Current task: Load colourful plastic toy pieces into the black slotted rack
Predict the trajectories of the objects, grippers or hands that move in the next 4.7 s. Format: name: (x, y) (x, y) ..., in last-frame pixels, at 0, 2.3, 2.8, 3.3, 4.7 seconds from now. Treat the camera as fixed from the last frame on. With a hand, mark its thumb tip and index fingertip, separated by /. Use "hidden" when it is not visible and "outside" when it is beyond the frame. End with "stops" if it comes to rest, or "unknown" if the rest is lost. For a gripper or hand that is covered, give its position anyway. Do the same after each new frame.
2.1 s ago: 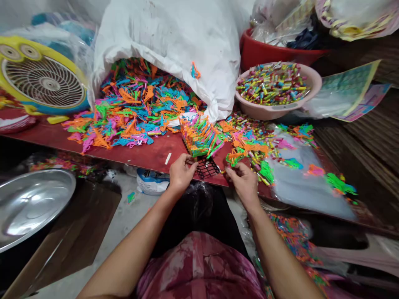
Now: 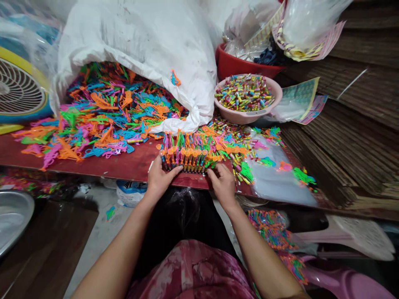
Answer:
black slotted rack: (189, 162) (186, 152) (184, 153) (178, 155) (183, 151)
left hand: (181, 167)/(172, 154) (195, 171)/(177, 156) (180, 167)/(176, 166) (173, 166)/(171, 164) (161, 162)/(153, 150)
right hand: (211, 169)/(214, 177) (233, 159)/(233, 155) (217, 159)/(220, 160) (227, 162)/(222, 163) (213, 162)/(213, 163)

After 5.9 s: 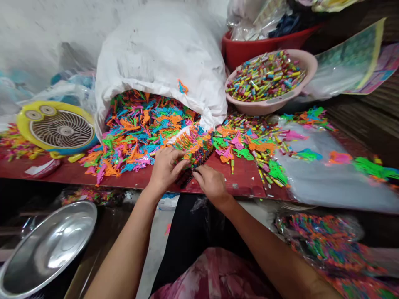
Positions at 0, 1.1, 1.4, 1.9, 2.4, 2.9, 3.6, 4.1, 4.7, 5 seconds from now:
black slotted rack: (195, 155) (188, 159) (186, 165) (188, 166) (189, 163) (186, 164) (186, 164) (186, 166) (183, 162) (189, 158)
pink and orange plastic toy: (226, 154) (234, 163) (207, 174) (195, 174) (187, 174) (192, 173) (187, 185) (198, 175) (188, 175) (188, 173)
left hand: (190, 160)/(187, 157) (183, 182)/(182, 177) (192, 188)/(191, 180) (193, 191)/(193, 184) (194, 191)/(193, 184) (192, 192)/(193, 185) (192, 193)/(193, 188) (191, 194)/(192, 187) (194, 189)/(181, 175) (189, 173)/(185, 168)
right hand: (195, 171)/(197, 173) (229, 172)/(228, 164) (201, 180)/(204, 175) (195, 178)/(199, 179) (191, 178)/(193, 178) (193, 178)/(198, 179) (192, 182)/(195, 182) (196, 180)/(204, 189) (195, 178)/(198, 179) (195, 178)/(197, 179)

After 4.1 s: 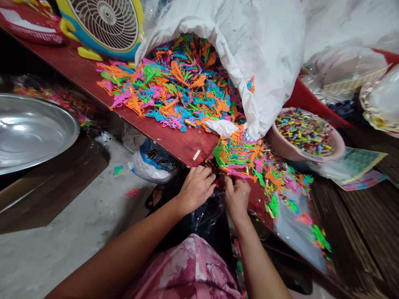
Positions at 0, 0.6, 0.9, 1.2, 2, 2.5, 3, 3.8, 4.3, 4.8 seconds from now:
black slotted rack: (230, 159) (244, 155) (251, 154) (256, 157) (249, 158) (257, 164) (270, 161) (265, 161) (267, 162) (245, 154)
pink and orange plastic toy: (239, 174) (233, 169) (227, 166) (225, 163) hidden hidden hidden hidden hidden hidden
left hand: (216, 185)/(217, 178) (237, 185)/(235, 166) (236, 168)/(235, 161) (236, 168)/(231, 163) (212, 165)/(208, 156) (230, 175)/(219, 152) (255, 165)/(248, 162) (248, 169)/(244, 164) (243, 172)/(250, 161) (211, 160)/(207, 150)
right hand: (228, 175)/(227, 187) (225, 173)/(222, 175) (222, 172)/(219, 174) (224, 170)/(219, 170) (229, 171)/(224, 170) (231, 172)/(227, 172) (227, 169)/(224, 169) stops

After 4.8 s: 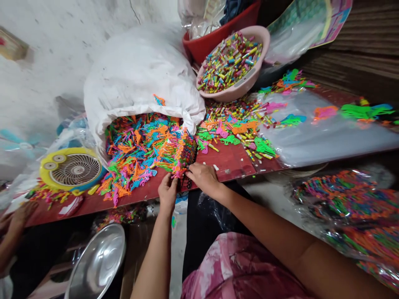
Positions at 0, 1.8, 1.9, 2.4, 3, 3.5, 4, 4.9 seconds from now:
black slotted rack: (180, 157) (192, 151) (192, 151) (192, 151) (188, 165) (184, 171) stops
green plastic toy: hidden (226, 153) (225, 153) (232, 142) (225, 148) (216, 150) (211, 155) hidden
left hand: (176, 177)/(174, 171) (222, 170)/(229, 181) (222, 170)/(230, 182) unknown
right hand: (187, 173)/(190, 172) (231, 164)/(229, 163) (230, 165)/(227, 166) (227, 156)/(233, 158) (221, 160)/(229, 167) (212, 165)/(220, 171) (213, 166)/(214, 169) (214, 168)/(216, 169)

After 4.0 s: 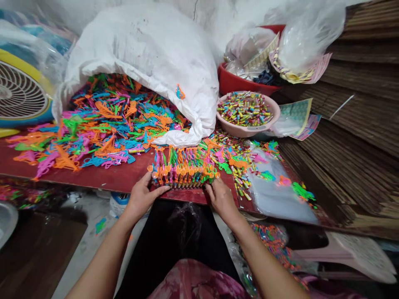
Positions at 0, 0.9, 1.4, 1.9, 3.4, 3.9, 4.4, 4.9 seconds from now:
black slotted rack: (182, 175) (181, 175) (173, 167) (171, 165) (181, 165) (174, 162) (175, 169) (180, 173)
green plastic toy with orange tip: hidden hidden hidden hidden (223, 184) (222, 179) (221, 175) (201, 194)
left hand: (169, 186)/(164, 174) (169, 185)/(164, 173) (158, 173)/(148, 162) (151, 172)/(140, 160) (197, 194)/(189, 187) (191, 179)/(161, 165) (170, 187)/(168, 179) (166, 188)/(173, 179)
right hand: (208, 185)/(206, 187) (205, 186)/(205, 187) (229, 169)/(227, 169) (220, 166)/(216, 166) (224, 193)/(221, 193) (211, 175)/(210, 173) (211, 185)/(210, 181) (191, 197)/(189, 195)

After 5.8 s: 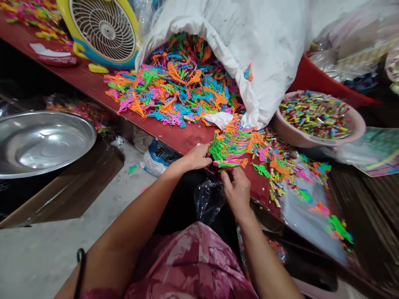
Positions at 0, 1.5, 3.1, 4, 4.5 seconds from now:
black slotted rack: (229, 151) (223, 146) (233, 161) (237, 163) (236, 164)
orange plastic toy: (280, 168) (281, 168) (271, 189) (265, 182) (261, 183)
left hand: (209, 160)/(218, 151) (214, 160)/(209, 144) (215, 162)/(211, 151) (216, 166)/(210, 153) (216, 166)/(211, 151)
right hand: (224, 172)/(222, 174) (279, 175)/(274, 178) (265, 194)/(260, 199) (259, 189)/(254, 194) (256, 188)/(252, 193)

